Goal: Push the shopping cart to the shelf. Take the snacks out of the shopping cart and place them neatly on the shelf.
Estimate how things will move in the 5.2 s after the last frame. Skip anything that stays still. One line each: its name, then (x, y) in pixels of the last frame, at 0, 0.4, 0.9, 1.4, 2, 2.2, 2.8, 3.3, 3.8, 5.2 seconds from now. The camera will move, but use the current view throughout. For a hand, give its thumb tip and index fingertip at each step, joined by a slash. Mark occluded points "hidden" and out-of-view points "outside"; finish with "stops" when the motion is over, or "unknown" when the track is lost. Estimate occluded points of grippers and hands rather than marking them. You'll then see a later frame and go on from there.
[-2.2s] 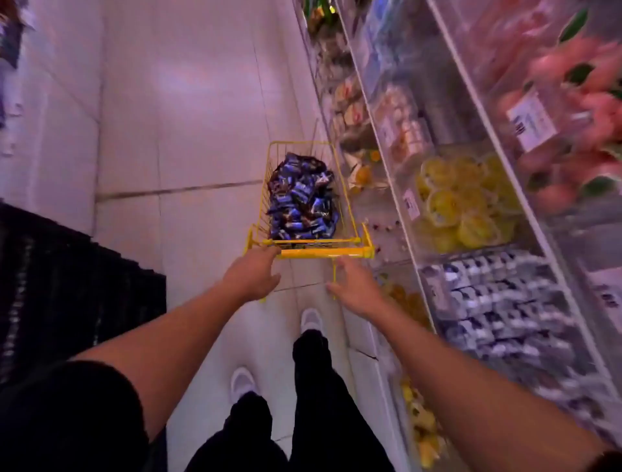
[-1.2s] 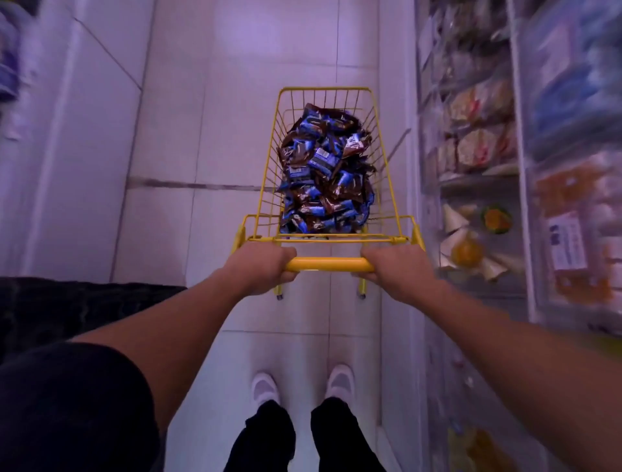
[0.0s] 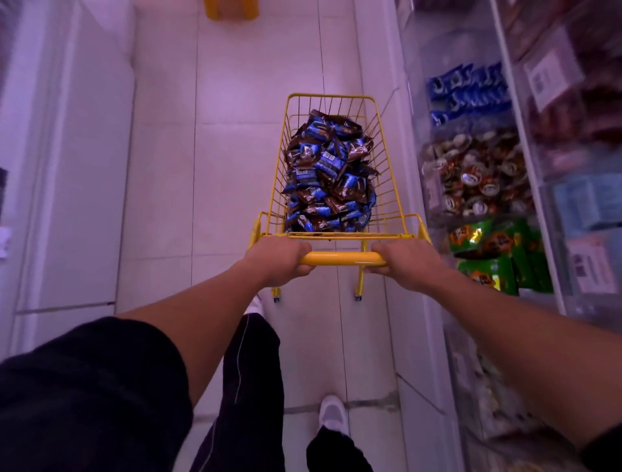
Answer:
yellow shopping cart: (332, 187) (322, 42) outside outside outside outside outside outside outside outside
left hand: (310, 266)/(302, 262) (302, 123)/(294, 119) outside outside outside outside outside outside outside outside
right hand: (364, 270)/(380, 260) (353, 132)/(364, 128) (348, 7)/(361, 3) outside outside outside outside outside outside outside

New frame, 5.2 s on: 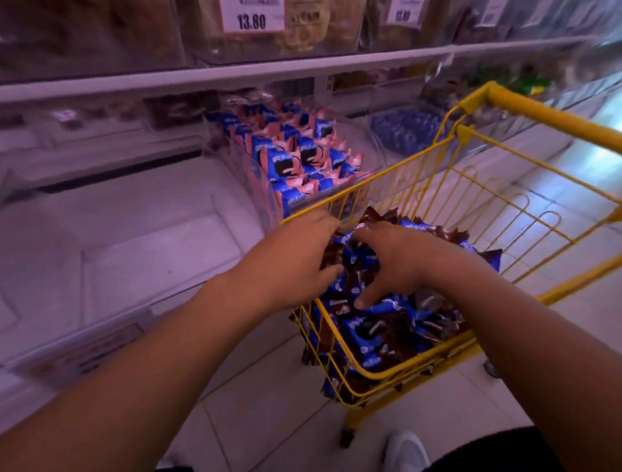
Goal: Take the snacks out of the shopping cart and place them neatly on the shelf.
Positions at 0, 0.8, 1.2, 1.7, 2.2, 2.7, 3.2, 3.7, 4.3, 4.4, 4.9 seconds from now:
bunch of blue-brown snack packets: hidden hidden (386, 258) (391, 274) (366, 218) (368, 227) (326, 242) (84, 210) (86, 239) (85, 238) (91, 245)
left hand: (344, 267)/(341, 229) (365, 244)/(346, 223) (366, 226)/(357, 218) (337, 203)/(350, 216) (347, 186)/(362, 202) (351, 217)/(361, 212) (306, 192)/(343, 196) outside outside outside (39, 177)/(44, 188)
right hand: (354, 310)/(348, 231) (390, 268)/(398, 259) (378, 280)/(377, 257) (406, 299)/(386, 253) (388, 224)/(377, 194) (391, 223)/(392, 179) (336, 255)/(316, 215) (86, 203)/(94, 201) (95, 269)/(103, 243) (93, 268)/(100, 238) (149, 216)/(147, 180)

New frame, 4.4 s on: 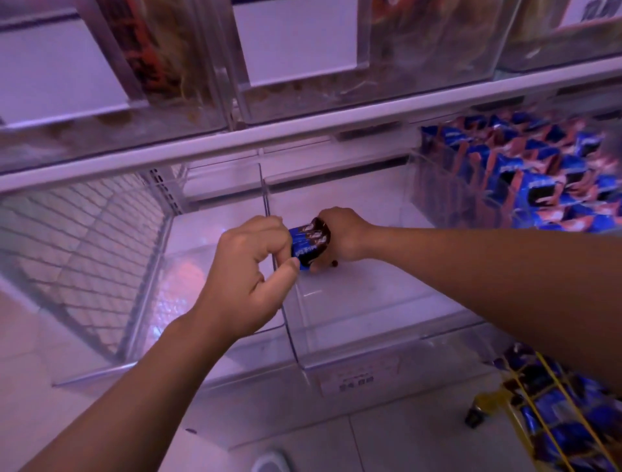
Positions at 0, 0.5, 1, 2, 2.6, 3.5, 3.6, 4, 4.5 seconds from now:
bunch of blue-brown snack packets: hidden hidden outside outside outside (618, 263) (499, 222) (322, 279) (322, 277)
left hand: (292, 254)/(282, 270) (363, 202)/(360, 211) outside outside outside outside/(548, 202) (400, 196)/(385, 188) (284, 255)/(280, 263) (284, 260)/(281, 265)
right hand: (308, 272)/(315, 245) (405, 242)/(402, 202) outside outside outside outside/(586, 237) (549, 267)/(492, 215) (322, 296)/(319, 255) (319, 295)/(318, 241)

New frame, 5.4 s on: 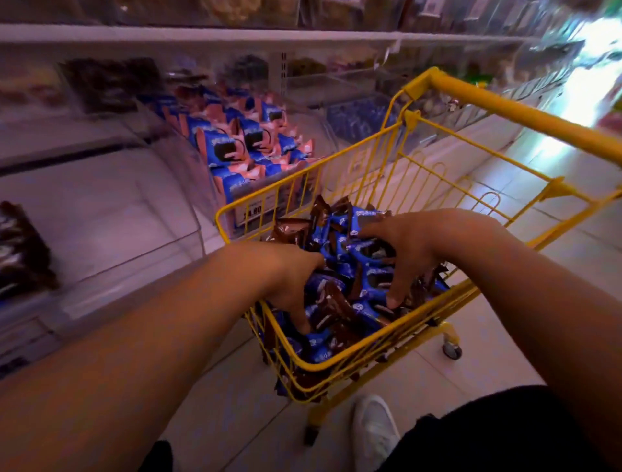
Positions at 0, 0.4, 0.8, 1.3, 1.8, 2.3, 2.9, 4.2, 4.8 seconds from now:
bunch of blue-brown snack packets: hidden (356, 266) (349, 256) (339, 217) (333, 213) (134, 181) (15, 311) (4, 298) (4, 298)
bunch of blue-brown snack packets: hidden hidden hidden hidden hidden hidden hidden (364, 233) (372, 244)
left hand: (310, 329)/(322, 263) (313, 269)/(314, 269) (306, 216)/(310, 224) (320, 169)/(328, 188) (322, 229)/(315, 193) outside outside (334, 299)/(326, 264) (312, 254)/(315, 234)
right hand: (386, 308)/(354, 229) (376, 292)/(354, 241) (367, 287)/(350, 251) (365, 252)/(345, 197) (326, 253)/(314, 197) (113, 229)/(89, 180) outside (366, 255)/(360, 213) (362, 264)/(361, 244)

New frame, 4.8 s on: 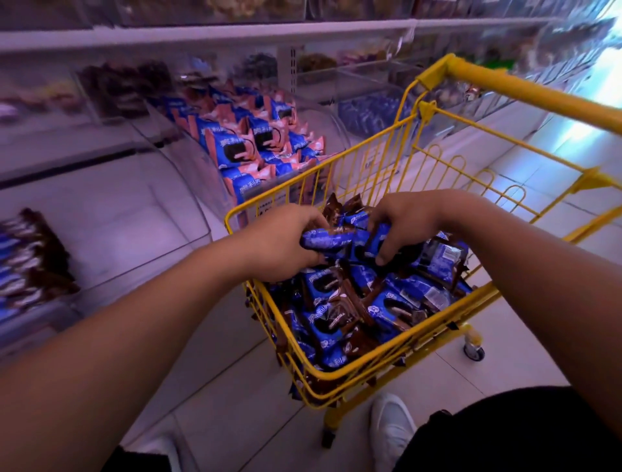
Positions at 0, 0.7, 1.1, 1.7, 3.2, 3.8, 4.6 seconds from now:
clear plastic shelf bin: (87, 224) (87, 224) (87, 224) (87, 224) (57, 239) (55, 241) (45, 238)
bunch of blue-brown snack packets: (387, 243) (388, 168) (366, 169) (344, 157) outside outside outside
blue-brown snack packet: (328, 240) (307, 179) (312, 199) (306, 167) outside outside outside
left hand: (325, 255)/(328, 234) (324, 201)/(316, 182) (335, 233)/(325, 191) (297, 184)/(303, 171) outside outside outside
right hand: (377, 265)/(376, 243) (390, 177)/(369, 167) (371, 189)/(349, 168) (344, 164)/(327, 140) outside outside (5, 352)/(29, 306)

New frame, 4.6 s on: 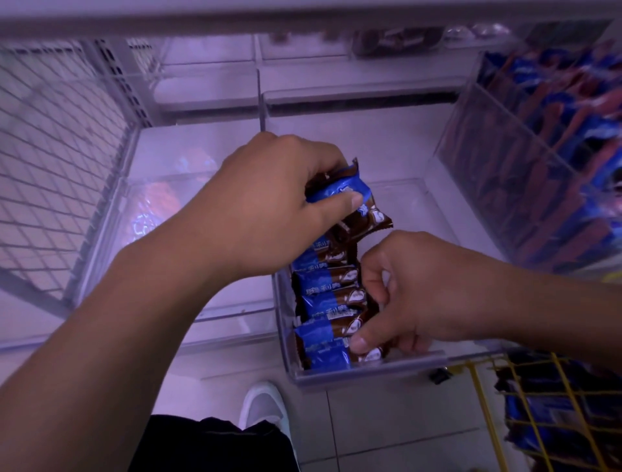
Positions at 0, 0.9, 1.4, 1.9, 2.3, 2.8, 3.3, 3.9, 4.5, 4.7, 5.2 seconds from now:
clear plastic shelf bin: (389, 234) (389, 234) (389, 234) (377, 239) (390, 229) (401, 231) (392, 225) (394, 225) (386, 222) stops
bunch of blue-brown snack packets: (338, 341) (350, 333) (350, 333) (350, 333) (350, 333) (350, 333) (350, 333) (350, 333) (350, 333) (350, 333) hidden
blue-brown snack packet: (350, 204) (365, 193) (434, 279) (438, 277) (433, 268) (373, 165) (348, 170) stops
left hand: (369, 189)/(353, 196) (372, 176)/(350, 170) (414, 340)/(380, 280) (374, 365)/(373, 266) (388, 334)/(385, 241) (331, 280)/(321, 241) (317, 270)/(311, 237) (325, 276)/(320, 244) (469, 265)/(423, 263) outside outside
right hand: (349, 350)/(371, 307) (388, 232)/(387, 199) (436, 283)/(450, 272) (435, 279)/(449, 268) (435, 281)/(452, 266) (387, 164)/(393, 142) (361, 169)/(363, 149) (374, 133)/(361, 176) outside outside outside

